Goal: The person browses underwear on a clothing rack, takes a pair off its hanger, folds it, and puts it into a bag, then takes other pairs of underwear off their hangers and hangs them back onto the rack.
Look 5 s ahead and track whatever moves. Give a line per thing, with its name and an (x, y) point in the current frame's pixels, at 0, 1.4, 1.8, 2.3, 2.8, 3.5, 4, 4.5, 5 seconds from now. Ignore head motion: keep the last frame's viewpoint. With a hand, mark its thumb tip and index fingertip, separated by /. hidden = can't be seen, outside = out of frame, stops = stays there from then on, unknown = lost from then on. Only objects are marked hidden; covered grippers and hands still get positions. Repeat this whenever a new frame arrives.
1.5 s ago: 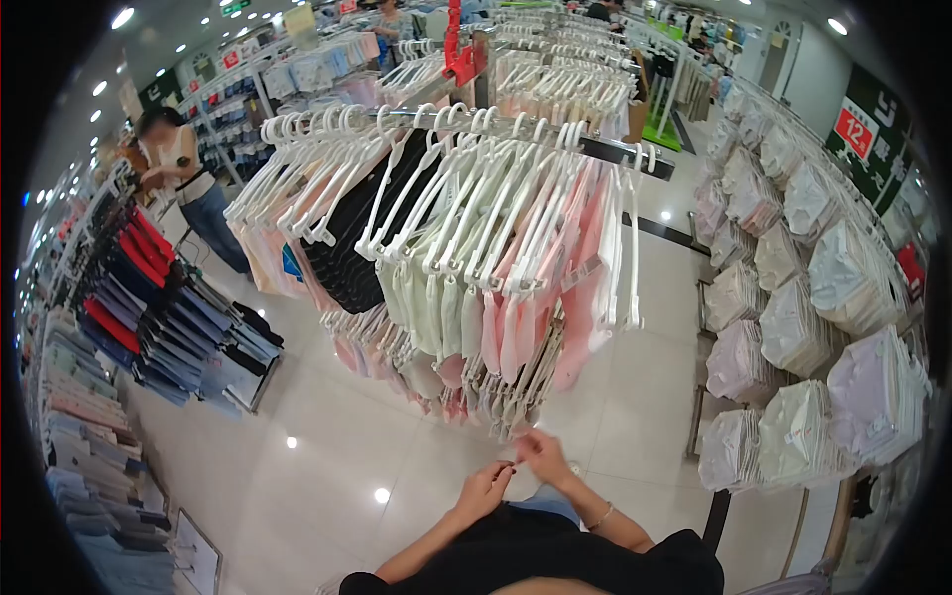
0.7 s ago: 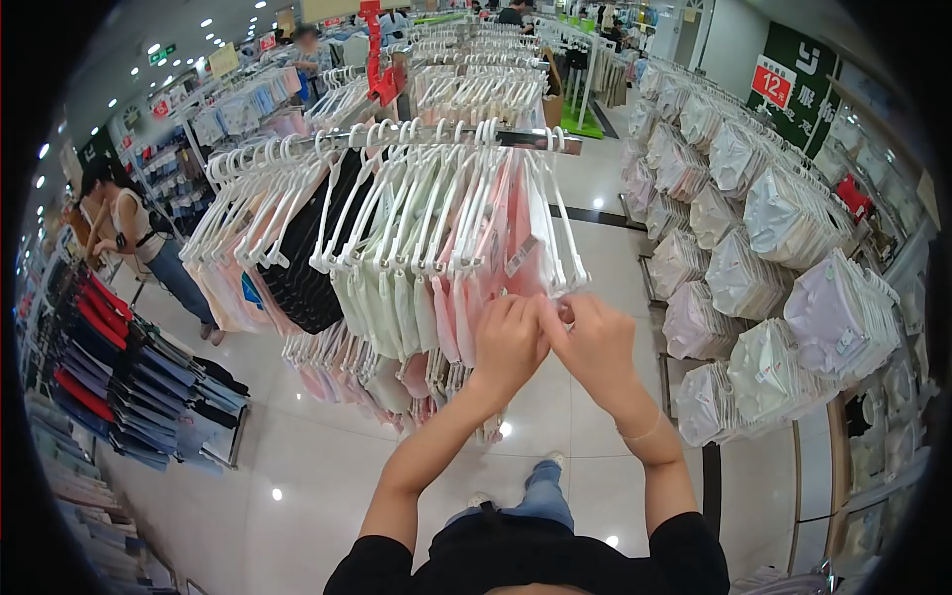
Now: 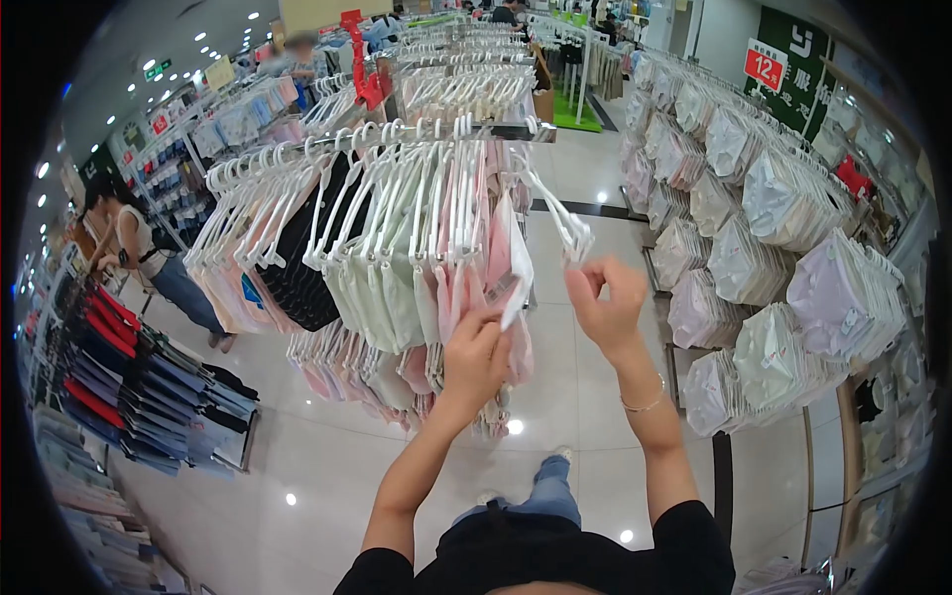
pink underwear with white waistband: (506, 305) (415, 437) (448, 427) (455, 426) (447, 406) (454, 453) (513, 454) (505, 355) (527, 350)
white plastic clip hanger: (553, 213) (527, 226) (513, 252) (495, 283) (479, 312) (558, 370) (583, 291) (539, 222) (568, 215)
left hand: (507, 333)/(501, 330) (379, 384)/(402, 374) (410, 385)/(438, 382) (445, 372)/(473, 368) (406, 359)/(426, 355) (476, 398)/(484, 387) (577, 403)/(573, 396) (525, 268)/(521, 301) (531, 273)/(528, 305)
right hand: (575, 269)/(591, 282) (558, 200)/(541, 226) (496, 420)/(470, 405) (504, 453)/(492, 420) (469, 294)/(476, 281) (541, 374)/(546, 379) (545, 293)/(565, 299) (511, 216)/(532, 222) (534, 218)/(548, 222)

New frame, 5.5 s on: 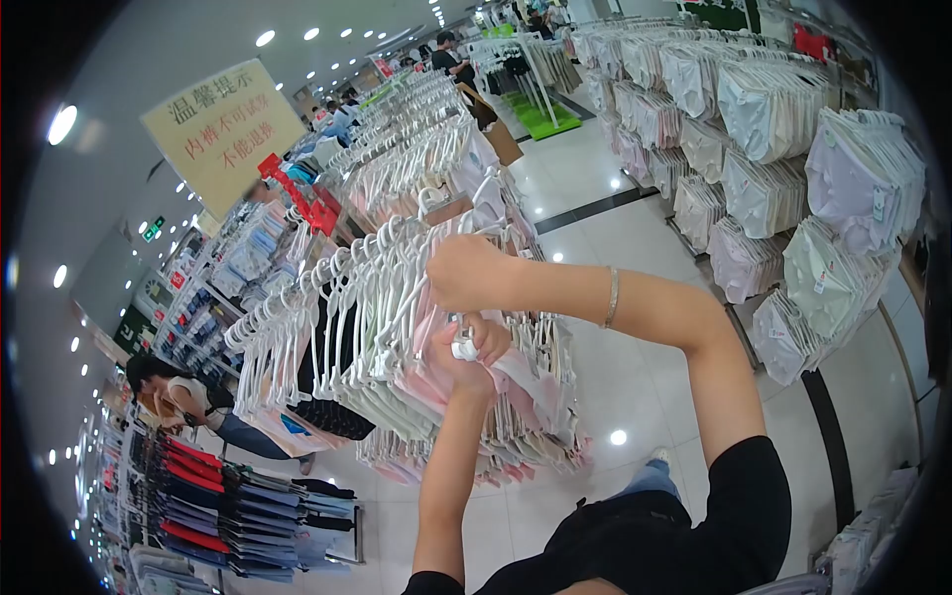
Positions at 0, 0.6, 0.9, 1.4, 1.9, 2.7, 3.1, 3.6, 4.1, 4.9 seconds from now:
pink underwear with white waistband: (521, 387) (532, 436) (523, 458) (537, 495) (554, 519) (524, 485) (546, 526) (559, 460) (657, 385) (676, 348)
left hand: (450, 323)/(472, 348) (460, 365)/(487, 377) (507, 399)/(520, 418) (518, 484)/(544, 483) (546, 522)/(555, 502) (468, 468)/(474, 460) (482, 542)/(488, 513) (488, 444)/(494, 444) (583, 408)/(569, 408) (548, 343)/(568, 357)
right hand: (444, 288)/(455, 280) (524, 336)/(523, 328) (558, 454)/(541, 418) (558, 508)/(547, 471) (564, 526)/(558, 507) (606, 455)/(602, 456) (614, 515)/(605, 489) (667, 431)/(662, 425) (741, 304)/(731, 314) (744, 276)/(734, 285)

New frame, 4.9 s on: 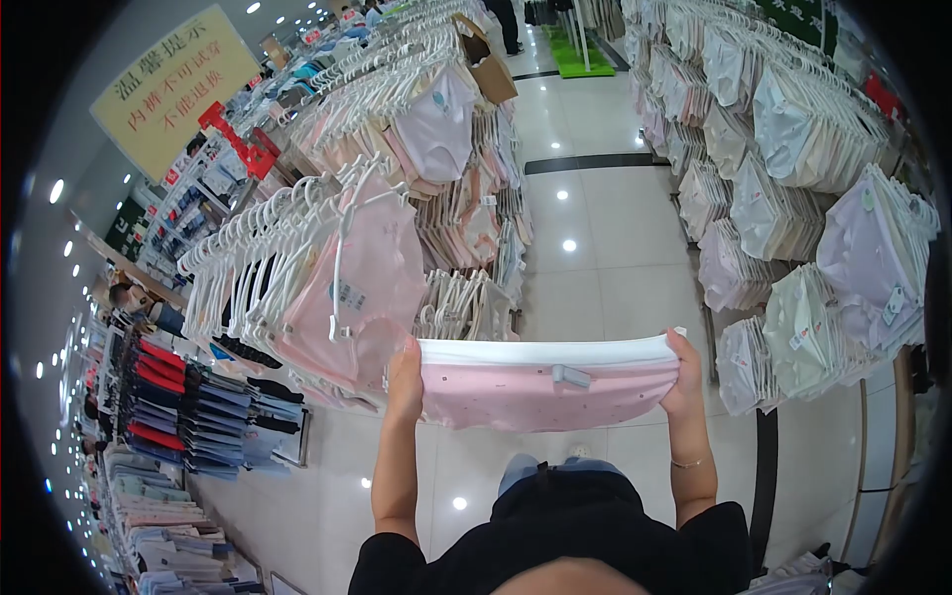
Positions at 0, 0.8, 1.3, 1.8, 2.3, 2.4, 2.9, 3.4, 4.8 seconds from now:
pink underwear with white waistband: (546, 384) (572, 390) (570, 387) (573, 381) (568, 375) (565, 374) (550, 399) (548, 418) (572, 430)
left hand: (407, 337)/(436, 350) (428, 355)/(460, 371) (420, 354)/(450, 362) (424, 354)/(453, 362) (451, 344)/(487, 344) (466, 347)/(505, 348) (549, 384)/(556, 387) (539, 392)/(551, 398) (522, 415)/(544, 410)
right hand: (674, 328)/(657, 334) (696, 337)/(686, 335) (700, 342)/(691, 336) (704, 325)/(696, 325) (677, 313)/(662, 317) (657, 320)/(643, 325) (558, 405)/(554, 379) (583, 434)/(575, 404) (614, 401)/(606, 400)

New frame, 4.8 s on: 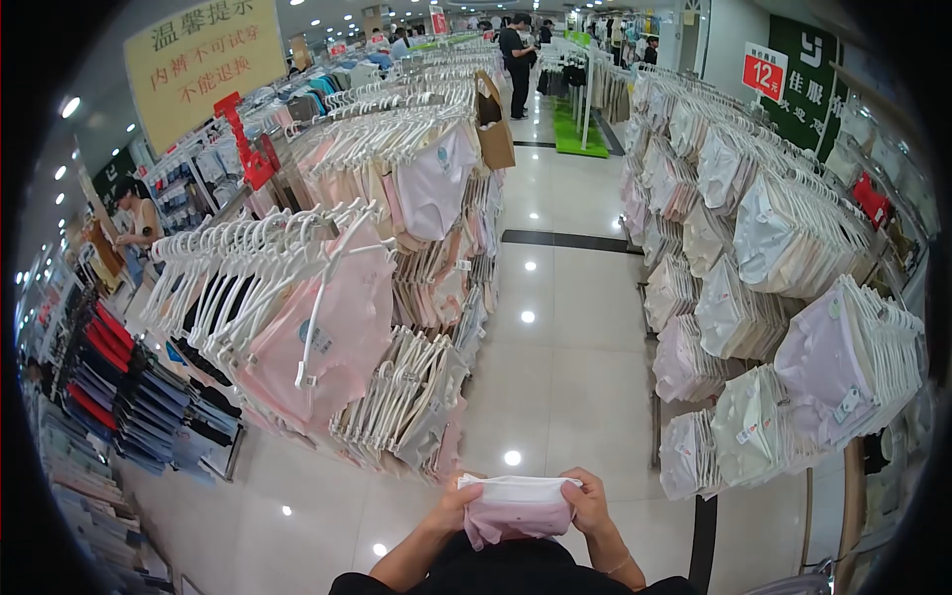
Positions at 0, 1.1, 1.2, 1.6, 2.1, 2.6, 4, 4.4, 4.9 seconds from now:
pink underwear with white waistband: (519, 507) (495, 456) (483, 454) (470, 447) (470, 442) (453, 434) (440, 425) (456, 425) (464, 436)
left hand: (472, 487)/(493, 485) (467, 448)/(466, 446) (453, 444)/(455, 442) (433, 422)/(441, 428) (431, 409)/(448, 418) (408, 401)/(427, 411) (401, 398)/(434, 398) (428, 427)/(449, 416) (423, 419)/(438, 414)
right hand: (563, 485)/(555, 483) (540, 430)/(535, 431) (520, 431)/(520, 429) (504, 421)/(507, 421) (514, 411)/(518, 403) (496, 408)/(501, 400) (487, 418)/(471, 410) (498, 411)/(488, 402) (515, 423)/(506, 412)

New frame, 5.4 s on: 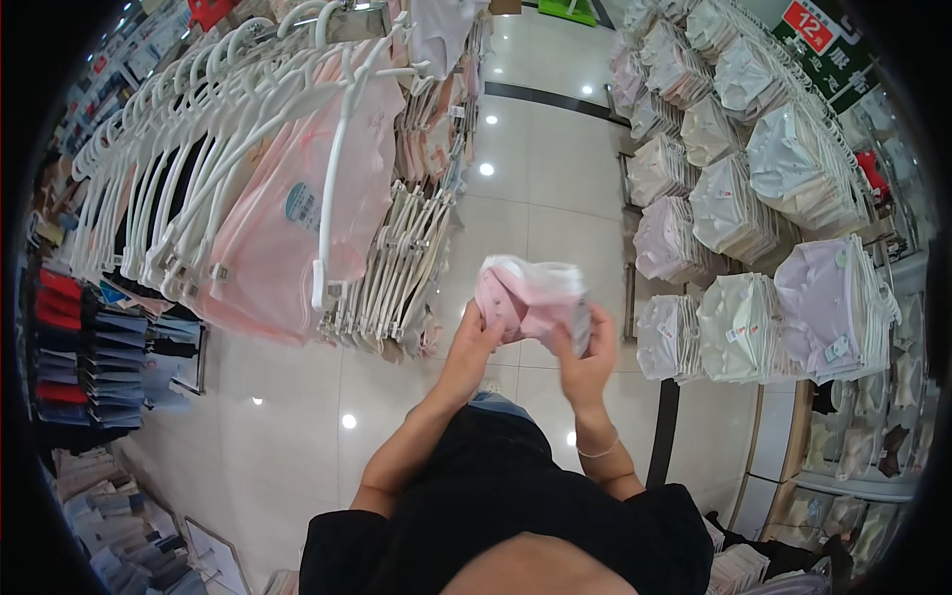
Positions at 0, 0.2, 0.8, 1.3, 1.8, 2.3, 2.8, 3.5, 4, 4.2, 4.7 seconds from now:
pink underwear with white waistband: (531, 302) (516, 306) (513, 338) (543, 359) (557, 359) (598, 368) (614, 330) (620, 185) (575, 129) (582, 90) (603, 78)
left hand: (500, 321)/(499, 288) (503, 330)/(501, 294) (472, 333)/(491, 309) (528, 356)/(539, 332) (538, 340)/(544, 331) (602, 353)/(600, 342) (591, 307)/(578, 306) (624, 214)/(616, 183) (564, 140)/(562, 134) (544, 79)/(565, 78) (550, 77)/(560, 78)
right hand: (556, 330)/(576, 304) (519, 350)/(534, 318) (550, 349)/(562, 315) (566, 360)/(566, 356) (576, 368)/(572, 335) (595, 377)/(599, 355) (621, 339)/(630, 337) (639, 188)/(625, 196) (617, 119)/(598, 113) (607, 120)/(585, 109) (622, 79)/(606, 72)

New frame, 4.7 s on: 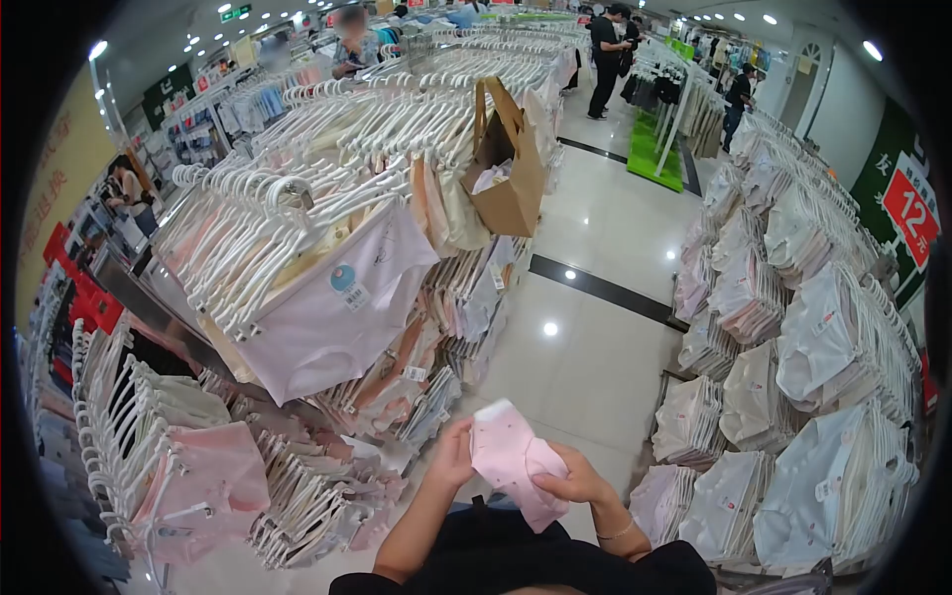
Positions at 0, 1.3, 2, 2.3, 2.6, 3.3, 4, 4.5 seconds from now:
pink underwear with white waistband: (518, 463) (503, 387) (488, 136) (485, 154) (486, 168) (481, 175) stops
left hand: (470, 418)/(494, 413) (476, 394)/(490, 382) (430, 450)/(436, 445) (429, 459)/(430, 456) (425, 467)/(429, 464) (418, 535)/(415, 513) (356, 594)/(366, 585) outside
right hand: (537, 478)/(528, 453) (517, 362)/(508, 360) (495, 134)/(500, 128) (478, 167)/(480, 160) (486, 216)/(485, 200) (445, 514)/(459, 501) (369, 580)/(376, 571) outside

